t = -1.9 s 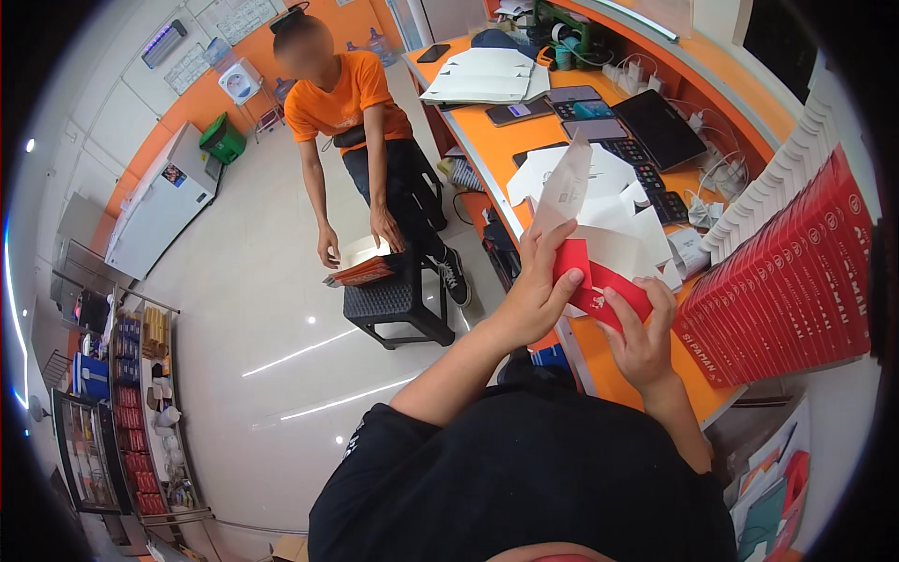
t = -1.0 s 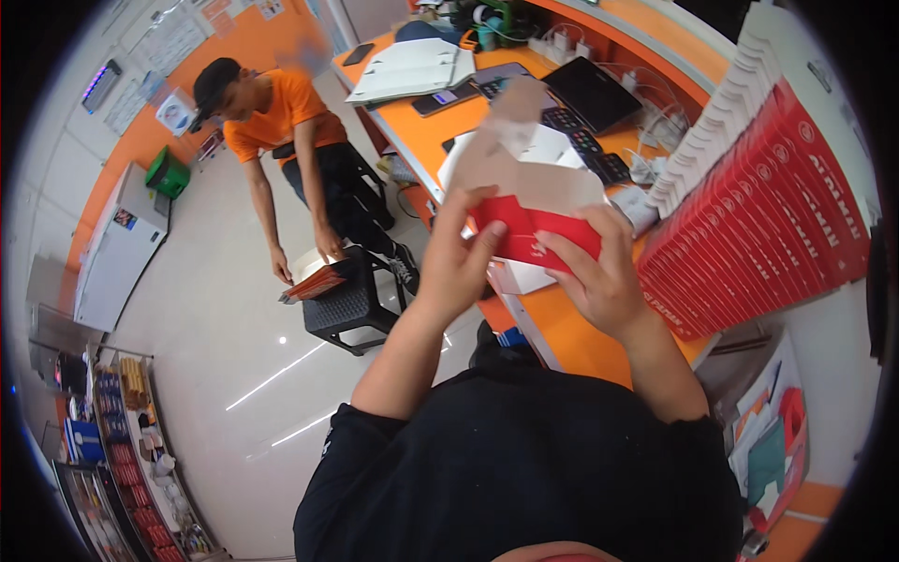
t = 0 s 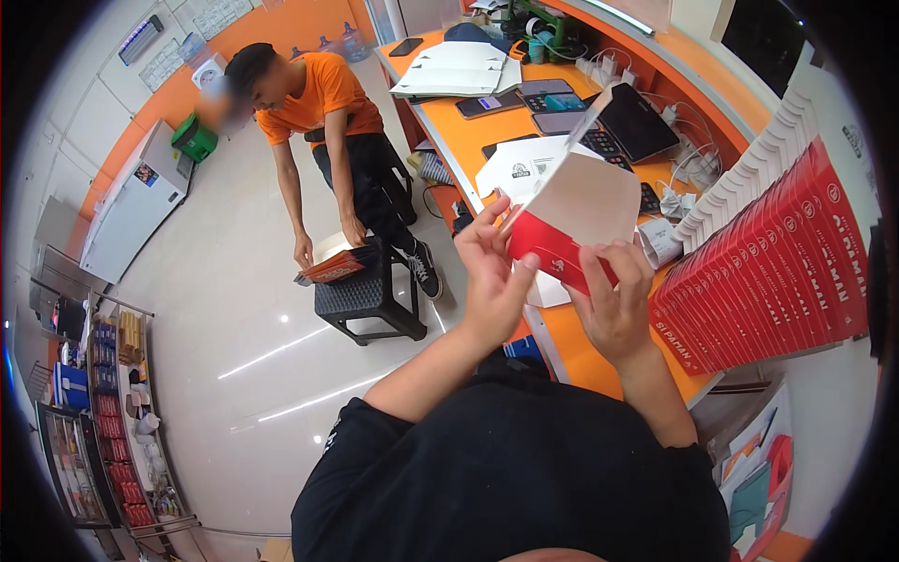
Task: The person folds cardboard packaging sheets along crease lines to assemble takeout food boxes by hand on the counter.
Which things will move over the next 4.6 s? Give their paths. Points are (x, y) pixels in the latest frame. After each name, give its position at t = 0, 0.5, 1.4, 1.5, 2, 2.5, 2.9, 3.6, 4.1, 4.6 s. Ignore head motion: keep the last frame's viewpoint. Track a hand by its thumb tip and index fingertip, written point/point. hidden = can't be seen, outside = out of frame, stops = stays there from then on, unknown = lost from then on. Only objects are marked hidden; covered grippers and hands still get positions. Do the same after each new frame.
red and white takeout box: (573, 214) (553, 233) (520, 320) (522, 317) (527, 311) (548, 268) (825, 383) (753, 559) (752, 530) (752, 530)
left hand: (534, 253)/(498, 213) (476, 221)/(480, 214) (472, 301)/(477, 298) (476, 302)/(480, 299) (486, 309)/(482, 300) (444, 238)/(474, 234) (521, 266)/(539, 227) (523, 306)/(532, 285) (514, 309)/(526, 300) (527, 305)/(535, 300)
right hand: (577, 278)/(570, 251) (564, 295)/(593, 243) (577, 307)/(574, 291) (574, 313)/(571, 296) (549, 330)/(545, 297) (583, 328)/(613, 267) (786, 439)/(786, 396) (757, 527)/(749, 517) (574, 337)/(579, 329) (558, 354)/(561, 351)

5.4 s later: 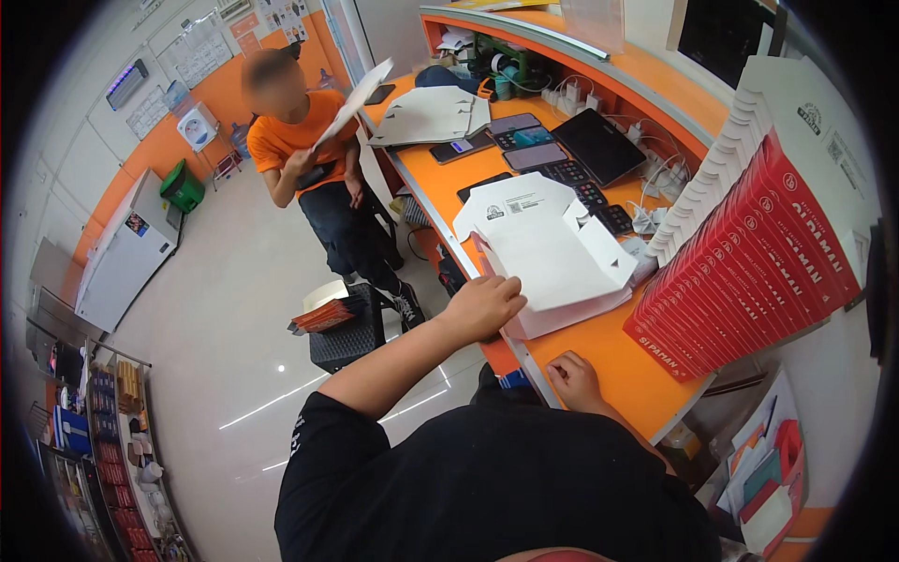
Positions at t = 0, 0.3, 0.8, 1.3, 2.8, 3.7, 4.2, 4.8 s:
red and white takeout box: (541, 246) (541, 215) (513, 253) (512, 263) (462, 309) (491, 303) (507, 278) (485, 265)
left hand: (505, 309)/(518, 298) (497, 250)/(496, 242) (511, 332)/(529, 320) (509, 365)/(521, 359) (474, 320)/(476, 300) (526, 315)/(542, 301) (523, 304)/(537, 300) (532, 307)/(537, 280)
right hand: (549, 367)/(553, 367) (550, 364)/(553, 366) (595, 313)/(591, 297) (589, 285)/(587, 272) (544, 338)/(544, 325) (583, 317)/(571, 293) (558, 334)/(550, 325) (556, 332)/(550, 319)

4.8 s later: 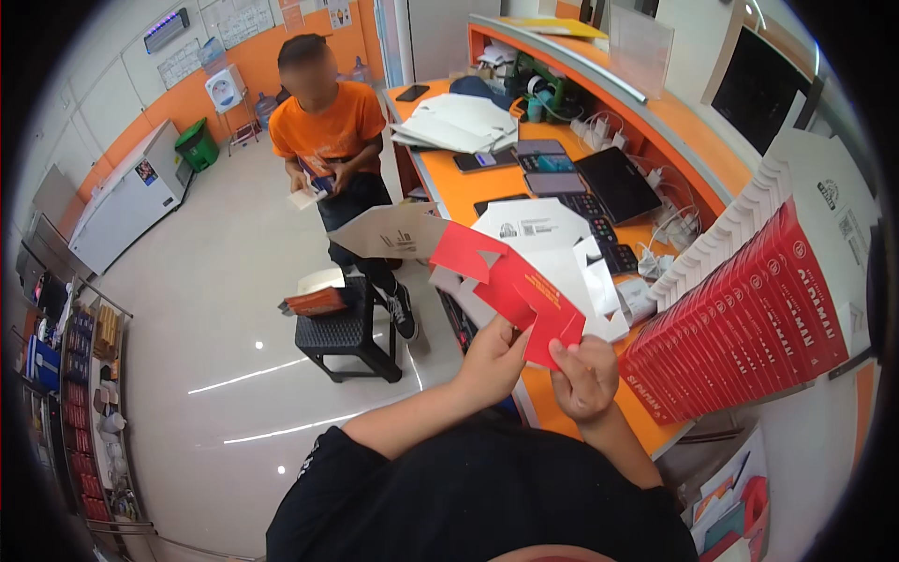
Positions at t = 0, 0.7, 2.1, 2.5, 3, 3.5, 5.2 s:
red and white takeout box: (485, 281) (483, 280) (557, 290) (553, 287) (538, 293) (531, 293) (579, 269)
left hand: (537, 327)/(545, 302) (551, 343)/(559, 320) (518, 340)/(532, 322) (525, 342)/(532, 337) (525, 339)/(532, 335) (526, 346)/(538, 336) (531, 331)/(572, 291)
right hand: (554, 355)/(552, 341) (565, 352)/(566, 337) (585, 338)/(587, 320) (560, 348)/(571, 336) (560, 349)/(562, 340) (563, 350)/(558, 334) (586, 329)/(616, 288)

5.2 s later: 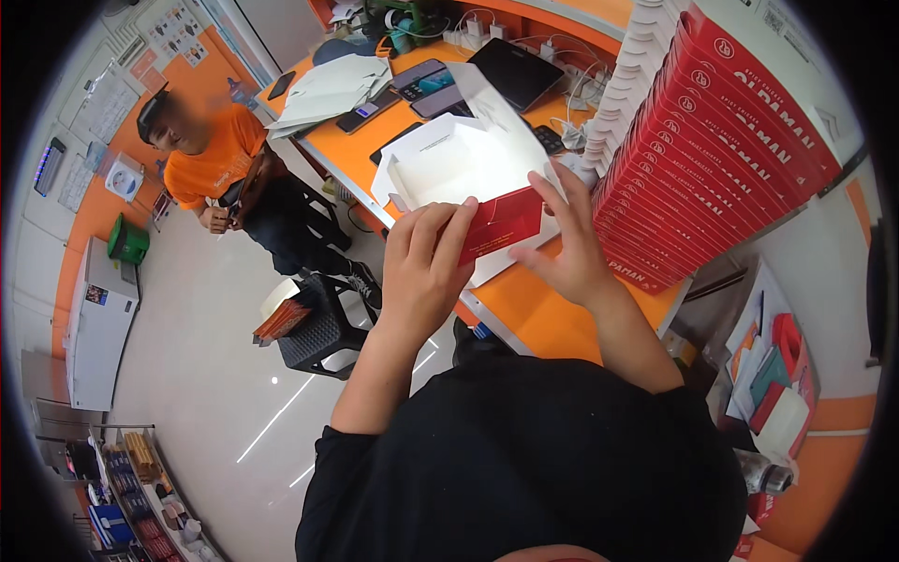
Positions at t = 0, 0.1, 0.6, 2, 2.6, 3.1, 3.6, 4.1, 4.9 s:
red and white takeout box: (475, 176) (478, 176) (481, 187) (495, 218) (472, 236) (431, 231) (442, 222) (459, 212) (450, 221)
left hand: (459, 261)/(474, 203) (464, 264)/(482, 212) (471, 271)/(497, 227) (445, 277)/(430, 240) (441, 311)/(446, 302) (478, 280)/(476, 258) (441, 249)/(441, 250) (460, 243)/(464, 244) (471, 258)/(476, 256)
right hand: (516, 234)/(524, 177) (533, 222)/(529, 194) (527, 224)/(523, 211) (557, 208)/(532, 199) (520, 190)/(510, 187) (495, 272)/(492, 253) (495, 240)/(508, 230) (503, 232)/(512, 228) (504, 255)/(502, 249)

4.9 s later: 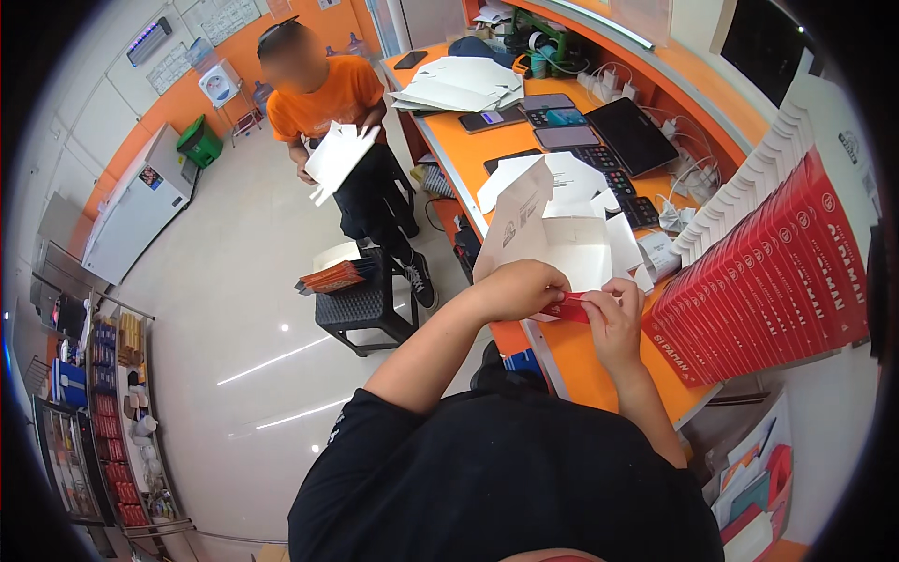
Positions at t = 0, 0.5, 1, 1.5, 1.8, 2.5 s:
red and white takeout box: (551, 253) (555, 240) (560, 214) (550, 218) (568, 217) (523, 226)
left hand: (558, 294)/(560, 294) (565, 259)/(583, 249) (540, 236)/(524, 194) (519, 234)/(507, 216) (526, 240)/(530, 211) (466, 229)/(477, 214)
right hand: (587, 303)/(588, 297) (585, 295)/(591, 254) (586, 274)/(607, 230) (564, 288)/(561, 263) (568, 287)/(563, 270) (559, 310)/(571, 267)

